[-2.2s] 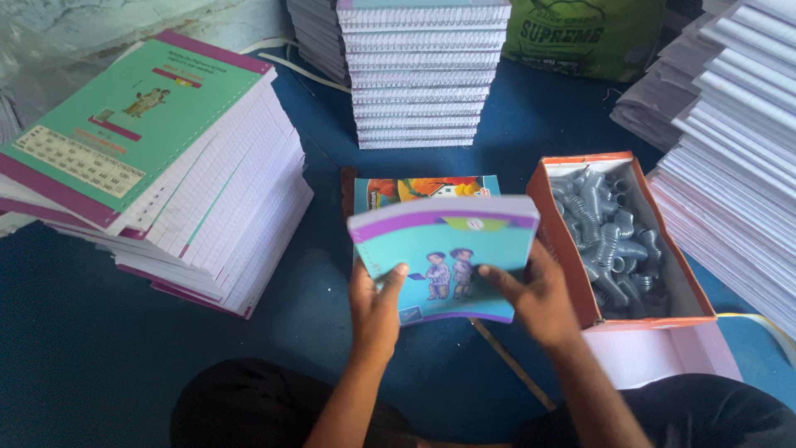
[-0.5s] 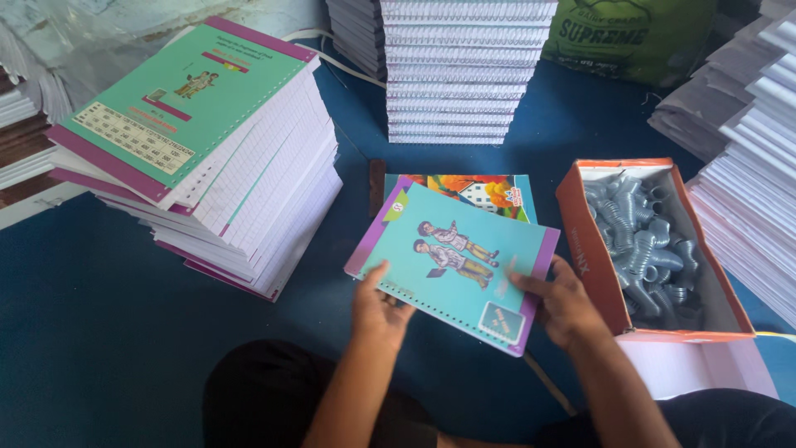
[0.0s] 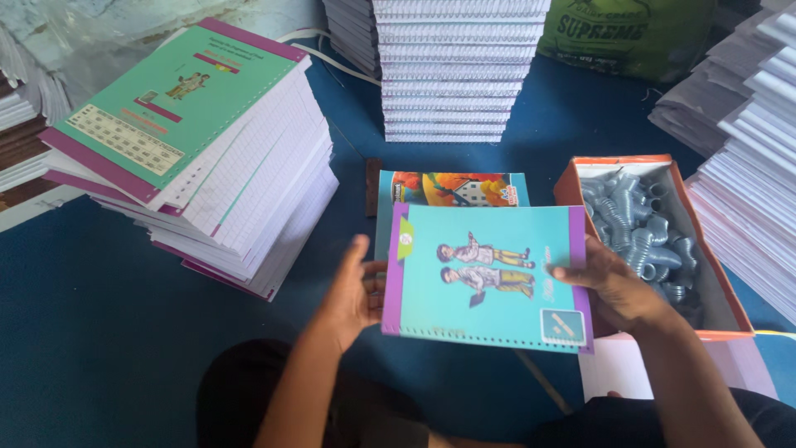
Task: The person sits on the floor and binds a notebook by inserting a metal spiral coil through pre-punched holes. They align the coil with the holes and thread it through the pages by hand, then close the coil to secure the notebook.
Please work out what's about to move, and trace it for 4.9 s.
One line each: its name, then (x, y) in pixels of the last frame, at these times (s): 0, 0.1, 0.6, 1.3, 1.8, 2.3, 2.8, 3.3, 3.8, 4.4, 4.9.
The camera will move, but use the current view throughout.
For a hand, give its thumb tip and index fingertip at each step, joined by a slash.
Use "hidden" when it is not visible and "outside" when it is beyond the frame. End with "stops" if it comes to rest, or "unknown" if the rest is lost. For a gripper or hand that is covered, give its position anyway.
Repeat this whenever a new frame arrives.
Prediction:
teal and purple punched notebook: (486, 276) (488, 279) (492, 272) (485, 281) (485, 282) (487, 280) (485, 278) (483, 269) (477, 224) (465, 218) (466, 223)
left hand: (360, 237)/(393, 266) (395, 268)/(404, 273) (403, 287)/(401, 269) (401, 282)/(391, 252) (408, 283)/(398, 258) (407, 280)/(403, 260) (414, 282)/(399, 256) (416, 257)/(402, 240) (413, 197)/(397, 183) (406, 198)/(398, 192) (400, 202)/(371, 169)
right hand: (551, 271)/(545, 234) (558, 278)/(554, 237) (548, 293)/(546, 279) (567, 295)/(562, 271) (569, 286)/(554, 278) (556, 291)/(550, 277) (548, 293)/(549, 273) (546, 276)/(560, 239) (538, 218)/(564, 184) (519, 210)/(550, 176) (512, 217)/(548, 175)

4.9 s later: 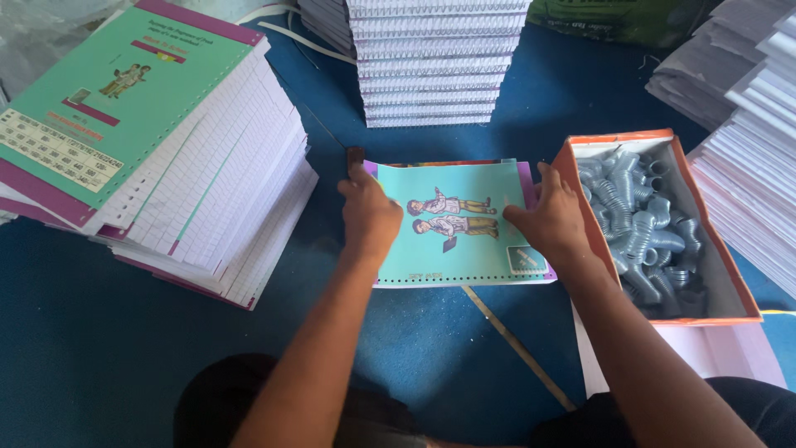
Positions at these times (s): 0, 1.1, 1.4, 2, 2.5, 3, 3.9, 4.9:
silvery spiral binding coil: hidden hidden hidden (526, 297) (438, 317) (384, 323) (366, 309) (353, 317)
left hand: (386, 201)/(353, 167) (402, 199)/(386, 206) (377, 206)/(363, 212) (423, 297)/(427, 288) (457, 324)/(452, 304) (389, 301)/(392, 297) (382, 279)/(380, 288) (348, 279)/(363, 291)
right hand: (508, 213)/(546, 165) (569, 260)/(563, 265) (567, 261)/(566, 270) (549, 296)/(535, 279) (474, 336)/(465, 310) (536, 289)/(523, 288) (558, 259)/(570, 246) (573, 261)/(601, 247)

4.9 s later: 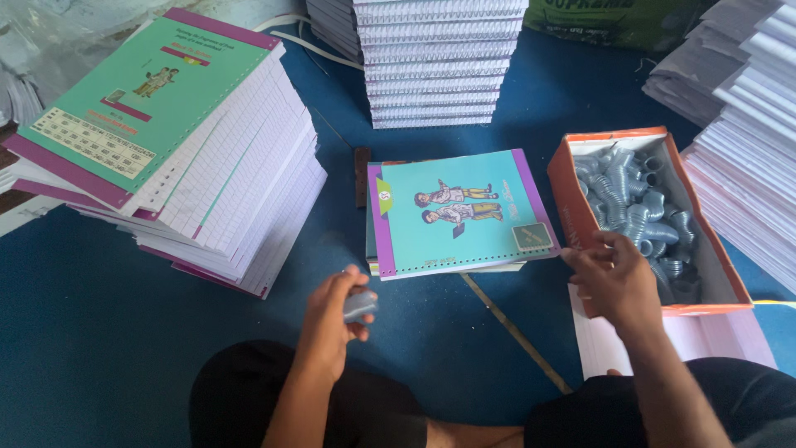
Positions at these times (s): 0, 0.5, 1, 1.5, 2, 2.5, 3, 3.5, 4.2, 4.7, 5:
silvery spiral binding coil: (359, 306) (380, 308) (388, 316) (390, 318) (387, 312) (435, 308) (439, 306) (464, 308) (442, 333) (463, 318) (458, 293)
left hand: (355, 269)/(369, 282) (387, 287)/(360, 252) (397, 299)/(373, 265) (399, 301)/(375, 265) (397, 288)/(387, 271) (447, 312)/(443, 282) (456, 314)/(448, 296) (439, 318)/(448, 312) (447, 311)/(454, 321) (451, 320)/(452, 323) (419, 302)/(428, 303)
right hand: (568, 251)/(594, 239) (551, 251)/(573, 233) (549, 257)/(565, 232) (545, 261)/(564, 234) (548, 254)/(576, 226) (461, 319)/(453, 301) (470, 319)/(462, 313) (515, 285)/(509, 293) (463, 325)/(466, 329) (496, 308)/(500, 321) (533, 277)/(534, 289)

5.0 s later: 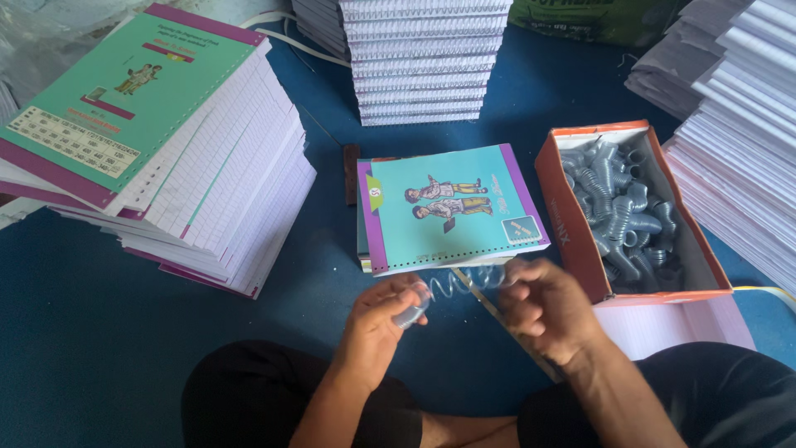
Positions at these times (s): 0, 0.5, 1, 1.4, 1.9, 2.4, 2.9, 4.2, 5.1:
silvery spiral binding coil: (448, 286) (450, 255) (446, 273) (445, 275) (442, 289) (475, 277) (468, 250) (452, 277) (473, 274)
left hand: (409, 295)/(417, 297) (344, 272)/(354, 270) (416, 284)/(423, 288) (441, 296)/(441, 287) (451, 308)/(450, 294) (429, 303)/(436, 303) (366, 291)/(353, 284) (455, 313)/(457, 290) (430, 297)/(440, 296)
right hand: (521, 269)/(523, 281) (596, 238)/(600, 247) (533, 249)/(537, 266) (481, 283)/(489, 277) (461, 290)/(454, 289) (534, 246)/(526, 253) (588, 227)/(581, 234) (471, 286)/(463, 286) (542, 237)/(532, 246)

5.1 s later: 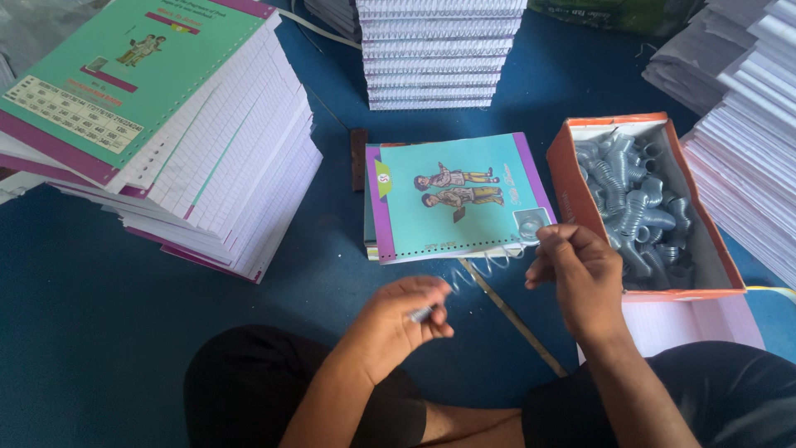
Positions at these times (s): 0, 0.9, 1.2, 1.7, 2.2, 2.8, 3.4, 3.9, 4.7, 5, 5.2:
silvery spiral binding coil: (479, 268) (465, 232) (481, 250) (461, 257) (467, 255) (468, 253) (443, 218) (373, 231) (351, 224) (352, 234) (352, 234)
left hand: (434, 290)/(444, 289) (329, 246)/(345, 256) (453, 287)/(457, 287) (451, 290)/(457, 282) (447, 282)/(425, 271) (418, 276)/(419, 281) (283, 244)/(298, 257) (57, 318)/(75, 323) outside outside outside
right hand: (550, 232)/(539, 241) (616, 212)/(602, 217) (516, 245)/(506, 240) (473, 283)/(470, 268) (482, 278)/(477, 269) (552, 226)/(541, 226) (609, 187)/(594, 196) (648, 165)/(634, 169) (677, 152)/(677, 138) (685, 157)/(684, 154) (674, 155)/(669, 157)

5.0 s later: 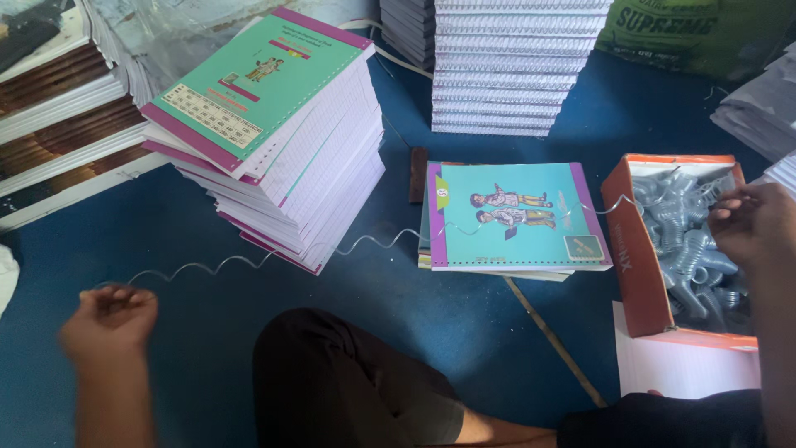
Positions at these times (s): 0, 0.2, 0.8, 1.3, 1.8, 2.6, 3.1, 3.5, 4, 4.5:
silvery spiral binding coil: (404, 235) (405, 234) (475, 235) (456, 243) (419, 250) (409, 277) (401, 279) (403, 281) (402, 280) (399, 289)
left hand: (79, 302)/(93, 295) (92, 293)/(106, 290) (367, 239)/(374, 244) (457, 243)/(462, 244) (424, 265)/(427, 245) (424, 290)/(426, 268) (424, 275)/(425, 269) (430, 276)/(427, 265) (431, 270)/(420, 264) (429, 255)/(429, 266)
right hand: (743, 192)/(742, 189) (731, 189)/(725, 191) (538, 218)/(532, 222) (441, 275)/(438, 268) (457, 289)/(444, 289) (440, 289)/(429, 282) (433, 289)/(426, 290) (439, 281)/(433, 283) (440, 275)/(433, 279) (442, 274)/(435, 279)

